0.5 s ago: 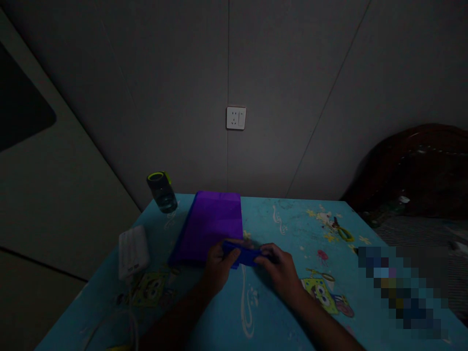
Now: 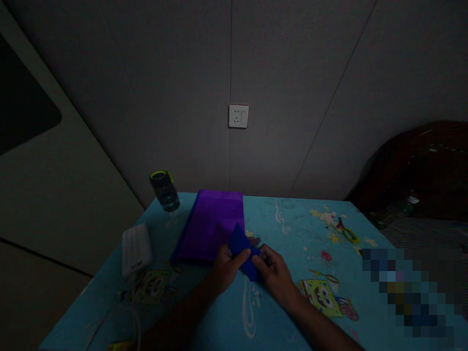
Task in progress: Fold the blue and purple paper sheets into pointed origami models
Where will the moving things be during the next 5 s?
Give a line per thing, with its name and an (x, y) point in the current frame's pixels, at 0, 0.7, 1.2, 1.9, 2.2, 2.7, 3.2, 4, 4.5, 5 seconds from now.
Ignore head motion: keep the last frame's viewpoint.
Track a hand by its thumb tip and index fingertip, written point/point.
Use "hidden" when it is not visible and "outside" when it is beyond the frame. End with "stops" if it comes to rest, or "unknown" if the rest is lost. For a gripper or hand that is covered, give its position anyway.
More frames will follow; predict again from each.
folded blue origami model: (246, 252) (230, 242) (241, 230) (253, 257) (256, 257) (244, 243) (245, 233) (303, 215) stops
left hand: (251, 249)/(255, 242) (231, 232)/(236, 228) (236, 234)/(226, 216) (257, 258)/(252, 233) (257, 259)/(250, 232) (242, 238)/(238, 228) unknown
right hand: (253, 255)/(259, 265) (247, 259)/(243, 266) (253, 258)/(246, 252) (255, 253)/(251, 251) (260, 251)/(253, 253) (258, 264)/(255, 241) (255, 265)/(250, 259) (307, 232)/(309, 226) (285, 241)/(281, 231) (260, 248)/(253, 242)

